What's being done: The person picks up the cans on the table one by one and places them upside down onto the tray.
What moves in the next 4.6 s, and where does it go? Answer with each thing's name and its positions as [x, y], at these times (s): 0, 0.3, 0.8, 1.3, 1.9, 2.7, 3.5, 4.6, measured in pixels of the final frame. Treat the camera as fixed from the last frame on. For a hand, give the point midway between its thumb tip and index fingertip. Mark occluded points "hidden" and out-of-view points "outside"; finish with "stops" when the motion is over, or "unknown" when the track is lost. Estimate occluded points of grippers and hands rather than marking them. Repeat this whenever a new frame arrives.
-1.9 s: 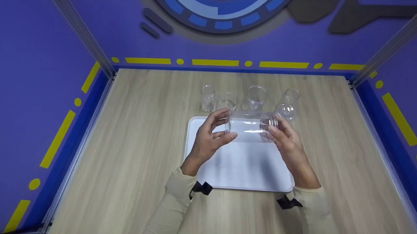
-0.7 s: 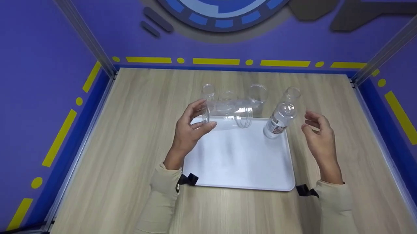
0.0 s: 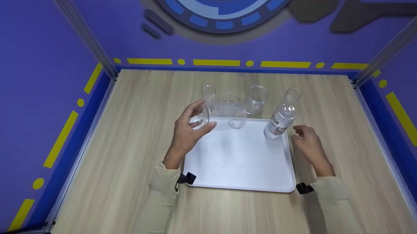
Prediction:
wide clear plastic can: [219, 115] [217, 116] [213, 116] [207, 118] [204, 121] [201, 128] stops
left hand: [212, 114] [212, 115] [208, 115] [205, 115] [206, 117] [206, 122] [209, 123] [210, 124]
right hand: [296, 134] [292, 138] [290, 141] stops

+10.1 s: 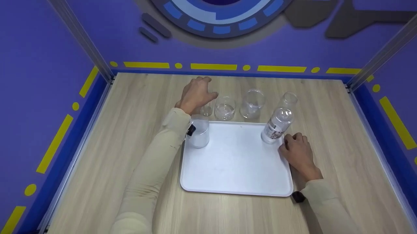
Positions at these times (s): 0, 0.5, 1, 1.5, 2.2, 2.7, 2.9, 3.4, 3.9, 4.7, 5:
slim clear plastic can: [206, 103] [206, 103] [206, 103] [206, 104] [206, 104] [206, 102] [205, 100] [206, 93] [212, 91] [226, 104] [226, 105]
left hand: [216, 90] [217, 91] [216, 95] [214, 101] [212, 102] [213, 97] [214, 93] [210, 88] [210, 88] [218, 103] [218, 105]

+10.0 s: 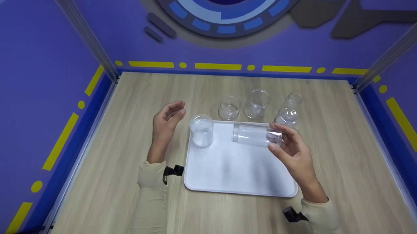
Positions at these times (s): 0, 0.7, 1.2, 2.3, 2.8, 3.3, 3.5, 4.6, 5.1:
left hand: [186, 110] [189, 126] stops

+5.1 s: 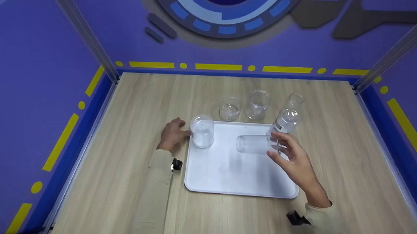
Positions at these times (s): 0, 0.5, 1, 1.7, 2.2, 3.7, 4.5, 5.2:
slim clear plastic can: [259, 144] [259, 145] [259, 145] [259, 145] [262, 145] [279, 151] [282, 161] [281, 163]
right hand: [272, 146] [272, 146] [273, 146] [273, 146] [275, 147] [283, 149] [285, 156] [284, 159]

